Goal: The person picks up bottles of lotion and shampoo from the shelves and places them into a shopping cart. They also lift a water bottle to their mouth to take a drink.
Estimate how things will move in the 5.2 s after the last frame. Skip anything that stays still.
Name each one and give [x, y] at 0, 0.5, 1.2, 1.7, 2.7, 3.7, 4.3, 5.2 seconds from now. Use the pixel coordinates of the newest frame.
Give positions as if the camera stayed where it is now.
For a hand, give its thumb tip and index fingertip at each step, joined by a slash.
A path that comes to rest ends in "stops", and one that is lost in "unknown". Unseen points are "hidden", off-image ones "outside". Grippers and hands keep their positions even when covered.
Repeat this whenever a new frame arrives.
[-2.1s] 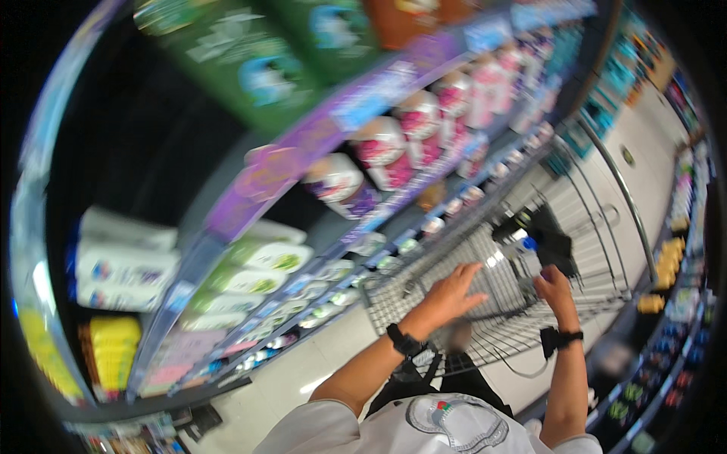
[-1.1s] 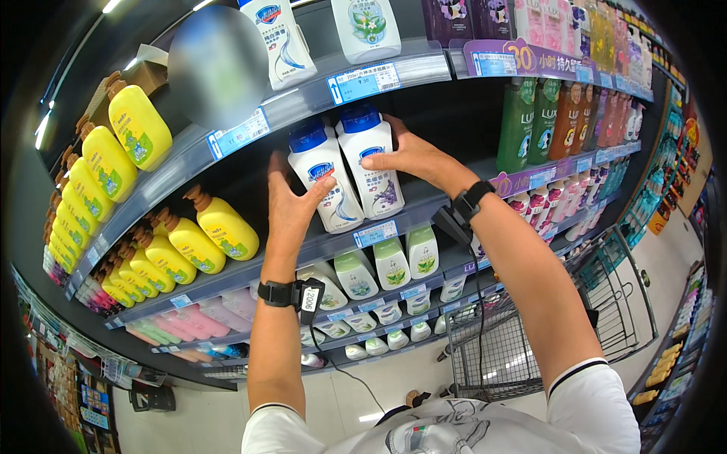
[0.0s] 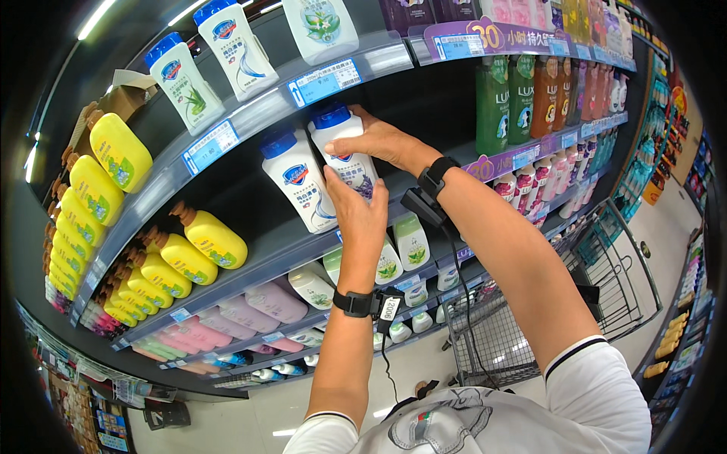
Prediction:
pair of white blue-capped lavender body wash bottles: [345, 153] [360, 150] [433, 168] [537, 303] [555, 323] hidden hidden [558, 319]
pair of white blue-capped body wash bottles: [300, 182] [300, 182] [300, 182] [300, 182] [300, 182] [300, 182] [299, 180] [357, 202]
left hand: [379, 182]/[327, 169] [392, 166]/[350, 146] [448, 232]/[439, 213] [535, 326]/[536, 299] [552, 334]/[559, 308] [469, 290]/[454, 256] [300, 173]/[278, 155] [373, 251]/[322, 175]
right hand: [328, 150]/[337, 122] [345, 148]/[354, 118] [436, 218]/[467, 154] [535, 306]/[547, 290] [554, 323]/[564, 317] [532, 284]/[525, 274] [319, 196]/[332, 154] [376, 252]/[395, 176]

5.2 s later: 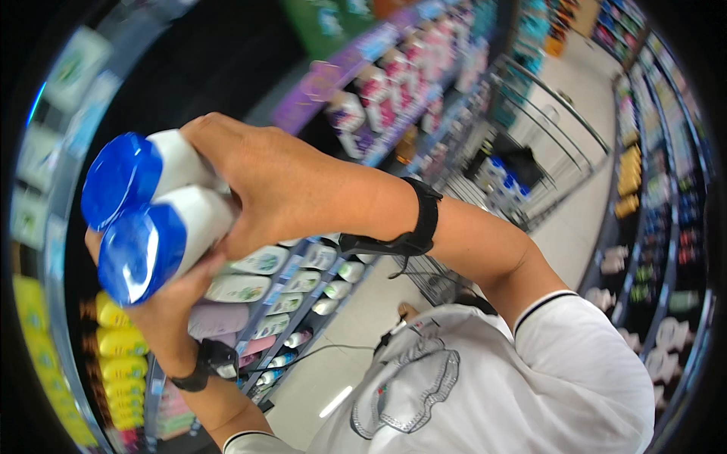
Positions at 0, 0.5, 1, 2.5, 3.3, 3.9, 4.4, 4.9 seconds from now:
pair of white blue-capped body wash bottles: [162, 212] [461, 187] [487, 188] stops
white blue-capped body wash bottle: [139, 185] [139, 185] [139, 185] [139, 185] [140, 181] [194, 213] [409, 224] [451, 215]
left hand: [218, 248]/[129, 203] [469, 210]/[455, 166] [492, 199]/[487, 174] [352, 188]/[318, 157] [139, 169]/[136, 169] [180, 196]/[191, 189] [424, 237]/[408, 209] [448, 236]/[433, 218]
right hand: [219, 248]/[188, 152] [457, 212]/[467, 181] [481, 204]/[491, 185] [461, 202]/[453, 195] [372, 263]/[359, 249] [371, 229]/[359, 219] [420, 218]/[412, 196] [457, 221]/[458, 204]

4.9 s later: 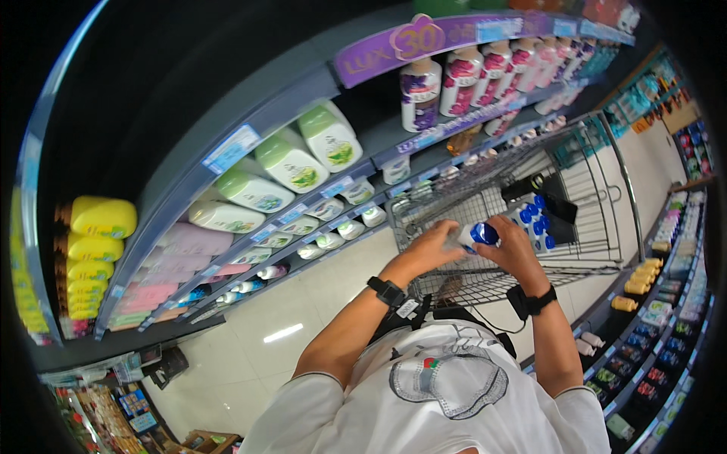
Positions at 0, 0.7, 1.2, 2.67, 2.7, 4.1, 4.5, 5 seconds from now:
white blue-capped body wash bottle: [474, 236] [505, 213] [500, 212] hidden hidden [506, 202] stops
pair of white green-capped bottles: [329, 136] [329, 136] [329, 136] [329, 136] [329, 136] [331, 154] [362, 158] [500, 189]
left hand: [461, 255]/[454, 229] [410, 260]/[403, 251] [404, 275]/[395, 268] [333, 236]/[315, 217] [333, 241]/[316, 222] [314, 160]/[351, 142] [340, 162]/[370, 148] [469, 189]/[497, 216]
right hand: [477, 248]/[486, 231] [503, 214]/[514, 209] [504, 208]/[512, 212] [354, 161]/[347, 90] [349, 155]/[341, 87] [343, 173]/[322, 156] [371, 191]/[354, 169] [499, 207]/[495, 177]

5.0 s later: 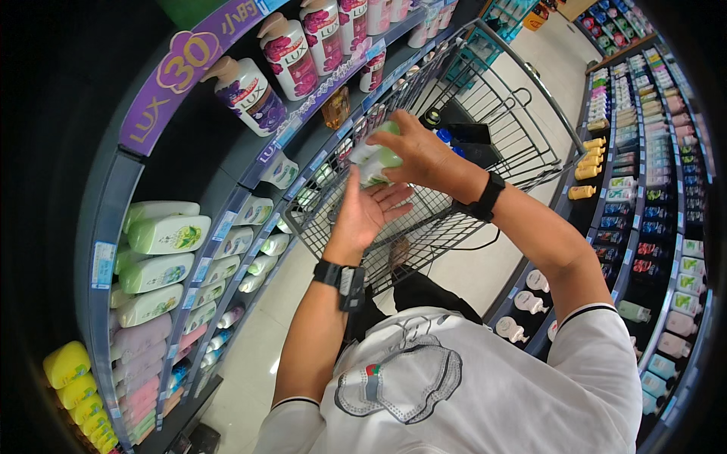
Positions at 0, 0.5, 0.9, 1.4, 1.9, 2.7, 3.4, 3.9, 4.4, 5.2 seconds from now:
pair of white green-capped bottles: [376, 155] [414, 179] [415, 180] [419, 180] [426, 175] stops
pair of white green-capped bottles: [168, 230] [168, 230] [168, 230] [168, 230] [168, 230] [171, 226] [169, 251] [353, 177] [393, 169] [401, 175]
left hand: [350, 167]/[396, 178] [361, 196]/[373, 213] [364, 201]/[376, 214] [351, 214]/[361, 222] [267, 247]/[268, 240] [188, 225]/[171, 233] [207, 246]/[181, 234] [368, 205]/[341, 166] [397, 191]/[384, 157] [404, 197]/[394, 161]
right hand: [391, 171]/[372, 141] [415, 186]/[407, 164] [418, 194]/[411, 168] [424, 196]/[426, 158] [411, 181]/[412, 157] [160, 251]/[157, 199] [187, 274]/[164, 224] [347, 200]/[359, 161] [386, 179]/[399, 158] [399, 189]/[411, 163]

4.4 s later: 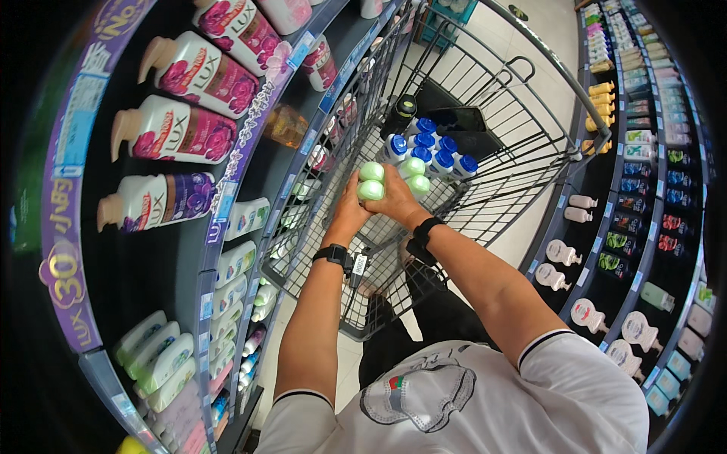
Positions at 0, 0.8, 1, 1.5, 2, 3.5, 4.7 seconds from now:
pair of white green-capped bottles: [160, 358] [160, 358] [160, 358] [160, 358] [162, 360] [231, 362] [396, 225]
left hand: [380, 208]/[358, 169] [389, 213]/[371, 172] [381, 220]/[354, 180] [223, 349]/[196, 346] [171, 357]/[158, 361] [258, 361]/[202, 341] [405, 243]/[388, 212]
right hand: [363, 202]/[374, 169] [383, 203]/[393, 167] [386, 201]/[396, 166] [245, 333]/[220, 288] [168, 376]/[136, 327] [256, 379]/[215, 341] [398, 247]/[397, 207]

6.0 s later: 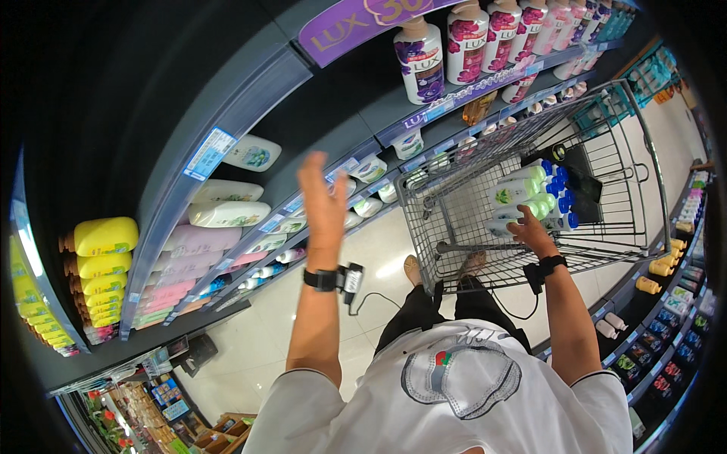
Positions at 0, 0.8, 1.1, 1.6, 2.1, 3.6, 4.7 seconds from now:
white green-capped bottle: [250, 153] [252, 158] [297, 196] [496, 198] [500, 201] [468, 222] hidden
white bottle with leaf label: [229, 213] [229, 213] [229, 213] [229, 213] [229, 213] [229, 212] [280, 301]
left hand: [344, 176]/[323, 157] [246, 152]/[218, 151] [285, 198]/[258, 188] [490, 205]/[496, 185] [490, 203]/[503, 197] [244, 200]/[214, 211] [269, 297]/[268, 280]
right hand: [507, 226]/[517, 206] [474, 239]/[479, 220] [485, 244]/[489, 226] [510, 256]/[512, 241] [525, 260]/[522, 250] [392, 257]/[388, 241] [217, 209]/[216, 176]

